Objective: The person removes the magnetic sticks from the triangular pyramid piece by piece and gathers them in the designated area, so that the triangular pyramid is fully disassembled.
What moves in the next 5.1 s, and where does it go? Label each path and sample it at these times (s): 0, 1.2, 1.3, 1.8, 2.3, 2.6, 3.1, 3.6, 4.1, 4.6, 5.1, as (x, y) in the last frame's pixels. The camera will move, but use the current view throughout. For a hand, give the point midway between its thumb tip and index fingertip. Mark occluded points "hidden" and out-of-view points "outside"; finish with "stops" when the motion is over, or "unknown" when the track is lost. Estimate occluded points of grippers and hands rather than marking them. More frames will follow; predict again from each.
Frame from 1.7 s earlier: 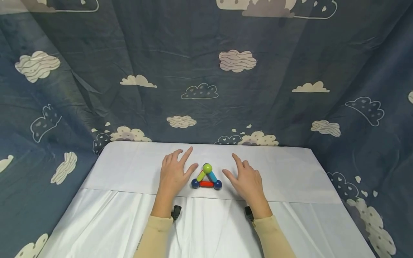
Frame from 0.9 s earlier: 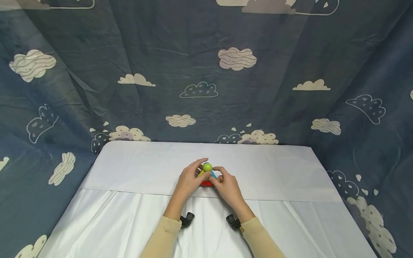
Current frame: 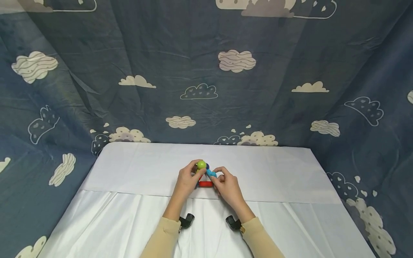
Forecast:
magnetic stick and ball structure: (206, 178) (205, 178) (205, 179) (207, 180) (219, 186) (224, 189) (224, 194) (226, 198) (226, 198) (227, 197) (227, 190)
green magnetic ball: (201, 165) (183, 165) (183, 166) (184, 169) (198, 174) (202, 176) (205, 182) (205, 187) (204, 188) (204, 187) (203, 185)
yellow-green magnetic stick: hidden (188, 175) (188, 176) (189, 177) (202, 183) (207, 186) (213, 192) (214, 195) (214, 196) (214, 195) (213, 190)
red magnetic stick: hidden (193, 166) (194, 167) (195, 170) (208, 175) (212, 177) (216, 182) (217, 184) (217, 183) (219, 182) (217, 177)
dark blue magnetic ball: (207, 166) (203, 167) (204, 167) (205, 168) (219, 174) (222, 176) (227, 179) (226, 182) (227, 181) (228, 180) (229, 174)
left hand: (210, 164) (190, 162) (190, 163) (191, 166) (204, 172) (208, 174) (213, 180) (218, 191) (217, 191) (217, 190) (216, 187)
right hand: (218, 174) (233, 189) (234, 190) (234, 191) (233, 173) (231, 172) (225, 178) (222, 183) (223, 182) (225, 180) (227, 172)

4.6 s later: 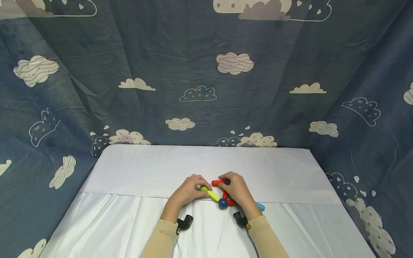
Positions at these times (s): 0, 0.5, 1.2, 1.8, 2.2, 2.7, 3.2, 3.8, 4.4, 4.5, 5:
magnetic stick and ball structure: (226, 198) (226, 191) (224, 175) stops
green magnetic ball: (204, 188) (202, 186) (197, 181) (198, 181) (198, 181) (196, 178) (187, 168) (155, 148) (137, 156) stops
yellow-green magnetic stick: (214, 196) (212, 191) (207, 182) stops
red magnetic stick: (218, 183) (217, 178) (208, 169) stops
dark blue magnetic ball: (227, 181) (229, 175) (217, 166) stops
left hand: (217, 191) (215, 188) (210, 180) (211, 179) (207, 180) (205, 177) (195, 166) (162, 147) (144, 155) stops

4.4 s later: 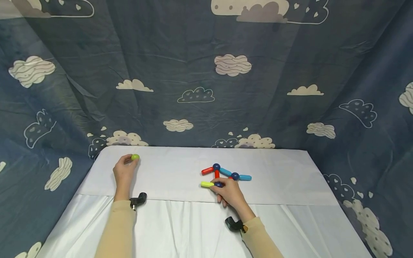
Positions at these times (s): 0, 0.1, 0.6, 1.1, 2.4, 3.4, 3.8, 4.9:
yellow-green magnetic stick: (207, 184) (207, 184) (207, 184) (207, 185) (207, 184) (206, 185) (195, 173) (172, 155)
left hand: (141, 157) (141, 158) (141, 159) (139, 156) (212, 182) (211, 184) (199, 172) (175, 153)

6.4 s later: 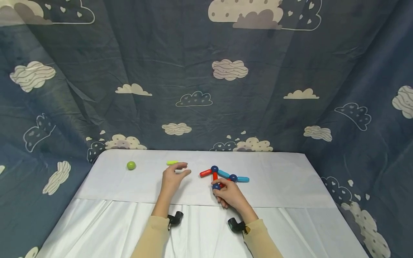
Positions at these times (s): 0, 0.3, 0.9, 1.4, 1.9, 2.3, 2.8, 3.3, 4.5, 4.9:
magnetic stick and ball structure: (221, 178) (221, 179) (219, 183) (220, 193) (223, 200) stops
red magnetic stick: (205, 173) (205, 175) (202, 179) (205, 182) (209, 186) (208, 186) (207, 183) (198, 176) (172, 166) (172, 166)
dark blue magnetic ball: (214, 169) (214, 171) (212, 176) (215, 180) (219, 185) stops
left hand: (195, 167) (205, 174) (206, 178) (208, 181) (212, 185) (212, 184) (211, 183) (201, 175) (174, 164) (175, 165)
right hand: (218, 187) (217, 189) (215, 196) (221, 181) (226, 180) (225, 184) stops

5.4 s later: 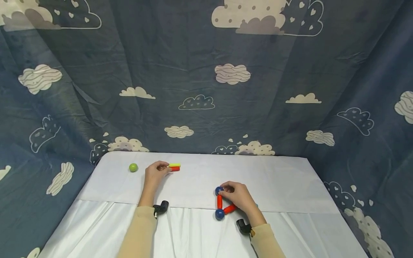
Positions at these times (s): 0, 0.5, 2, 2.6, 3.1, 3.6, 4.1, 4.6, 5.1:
magnetic stick and ball structure: (223, 205) (223, 206) (225, 204) (227, 196) (227, 186) stops
dark blue magnetic ball: (219, 191) (217, 191) (208, 191) (204, 188) (201, 185) (202, 186) (202, 187) (201, 186) (199, 181)
left hand: (177, 166) (202, 179) (216, 189) (213, 187) (209, 184) (210, 185) (210, 186) (209, 185) (206, 180)
right hand: (226, 189) (225, 188) (229, 189) (234, 181) (227, 183) (221, 190) stops

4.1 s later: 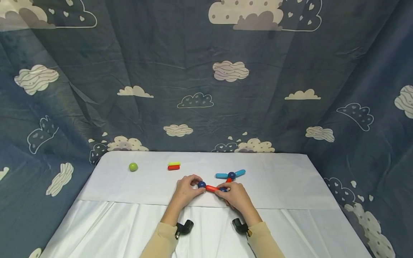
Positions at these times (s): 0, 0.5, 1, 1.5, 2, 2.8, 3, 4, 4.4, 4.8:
dark blue magnetic ball: (202, 186) (201, 185) (199, 179) (178, 168) (146, 158) (138, 165) (140, 167) stops
left hand: (210, 184) (209, 183) (206, 179) (185, 167) (152, 157) (144, 164) stops

